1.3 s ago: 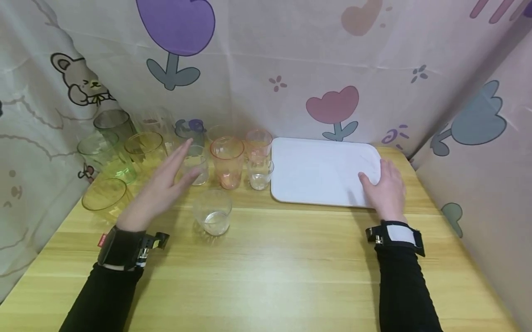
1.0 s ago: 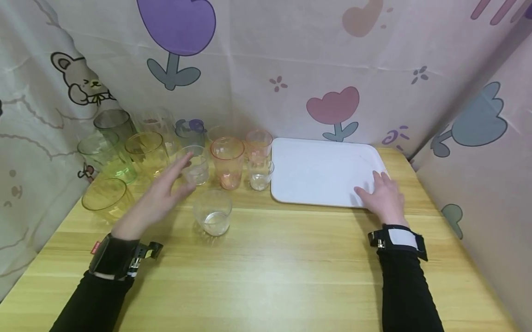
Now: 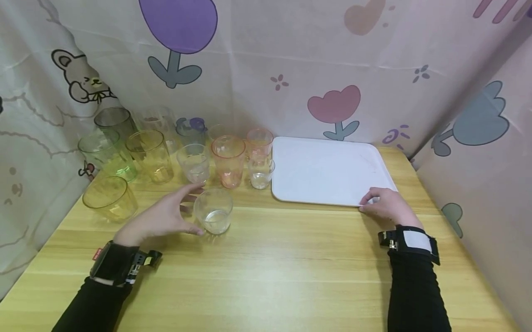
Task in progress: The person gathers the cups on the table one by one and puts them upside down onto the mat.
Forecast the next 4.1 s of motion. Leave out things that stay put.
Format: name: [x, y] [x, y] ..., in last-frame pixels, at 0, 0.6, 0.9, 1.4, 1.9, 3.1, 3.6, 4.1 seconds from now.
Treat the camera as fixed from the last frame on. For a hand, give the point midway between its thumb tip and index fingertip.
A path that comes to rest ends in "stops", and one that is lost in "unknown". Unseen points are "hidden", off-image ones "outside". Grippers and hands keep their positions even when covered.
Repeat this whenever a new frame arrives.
short clear cup: [214, 212] [215, 211] [215, 210] [219, 205] [231, 190] [278, 167] [274, 167] [281, 164]
left hand: [205, 208] [213, 211] [214, 210] [219, 204] [230, 192] [273, 170] [272, 171] [280, 171]
right hand: [368, 209] [367, 208] [368, 209] [368, 209] [367, 208] [309, 147] [297, 150] [306, 144]

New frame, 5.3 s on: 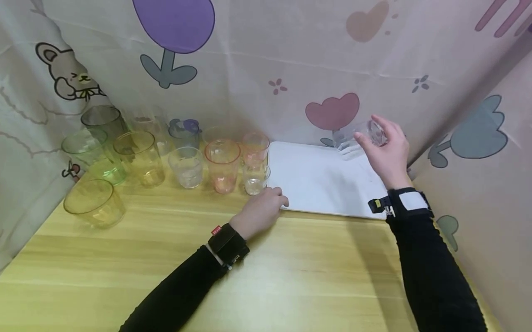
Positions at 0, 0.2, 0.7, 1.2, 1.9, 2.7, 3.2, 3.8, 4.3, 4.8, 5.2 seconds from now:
short clear cup: [360, 138] [364, 141] [368, 150] [364, 153] [365, 150] [368, 154] stops
left hand: [288, 209] [284, 208] [284, 209] [285, 208] [283, 208] [284, 210] [283, 212] [288, 206] [257, 178] [185, 158] [111, 169]
right hand: [372, 123] [375, 124] [377, 136] [372, 141] [375, 131] [332, 173] [315, 209] [315, 214] stops

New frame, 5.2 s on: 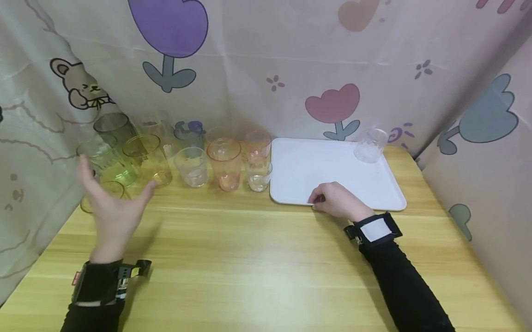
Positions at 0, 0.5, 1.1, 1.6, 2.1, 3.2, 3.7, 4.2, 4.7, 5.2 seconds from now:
short amber cup: [105, 196] [105, 196] [111, 202] [115, 197] [136, 170] [235, 137] [278, 154] [283, 161] [275, 155] [300, 130]
left hand: [118, 170] [87, 187] [105, 200] [114, 195] [126, 171] [233, 132] [279, 148] [284, 154] [275, 143] [284, 159]
right hand: [318, 207] [317, 207] [317, 207] [318, 207] [317, 207] [317, 207] [304, 181] [302, 167] [293, 157] [322, 128]

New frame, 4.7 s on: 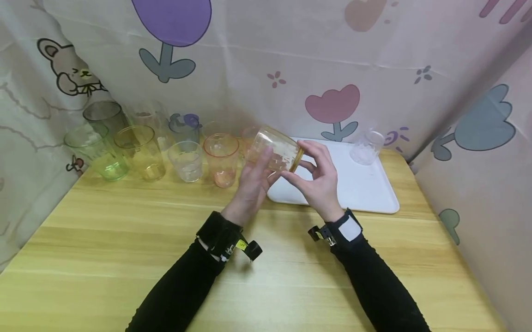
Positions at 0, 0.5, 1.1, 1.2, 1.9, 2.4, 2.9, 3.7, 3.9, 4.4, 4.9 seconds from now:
short amber cup: [276, 154] [302, 128] [354, 128] [359, 130] [373, 152] [374, 163] stops
left hand: [276, 142] [284, 157] [287, 196] [285, 199] [281, 201] [280, 201] [280, 201] [281, 200] [284, 202] [285, 169] [231, 131]
right hand: [294, 157] [325, 128] [374, 117] [377, 118] [388, 137] [389, 146] [388, 150] [391, 152] [391, 149] [387, 129] [332, 143]

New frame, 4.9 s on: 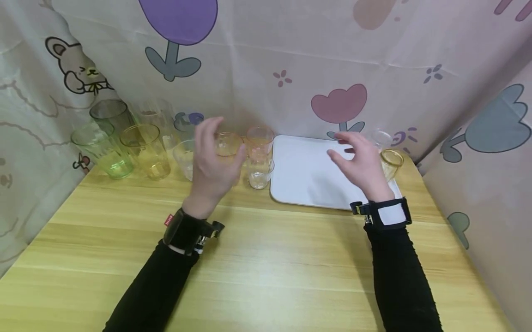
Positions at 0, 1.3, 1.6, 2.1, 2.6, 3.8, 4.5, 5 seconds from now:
tall amber cup: [145, 151] [145, 151] [145, 151] [145, 148] [144, 145] [166, 124] [227, 143] [249, 155]
left hand: [236, 130] [137, 140] [141, 144] [148, 148] [143, 144] [158, 122] [220, 140] [243, 152]
right hand: [338, 143] [293, 206] [291, 207] [294, 206] [294, 206] [294, 206] [289, 191] [278, 168]

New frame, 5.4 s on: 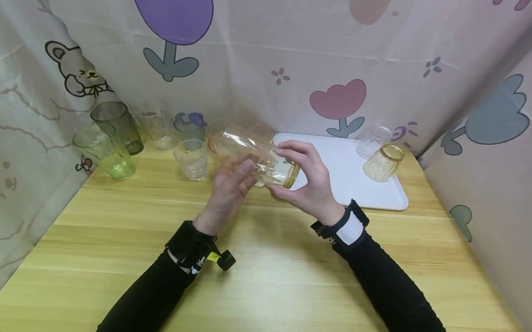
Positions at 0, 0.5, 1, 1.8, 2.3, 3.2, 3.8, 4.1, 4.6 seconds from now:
tall amber cup: [256, 157] [284, 141] [318, 127] [353, 148] [372, 168] [388, 174] stops
left hand: [253, 155] [280, 164] [301, 187] [284, 198] [284, 198] [284, 198] [284, 198] [288, 196] [289, 182]
right hand: [277, 167] [314, 144] [350, 122] [374, 127] [388, 146] [409, 156] [410, 151] [401, 136] [351, 143]

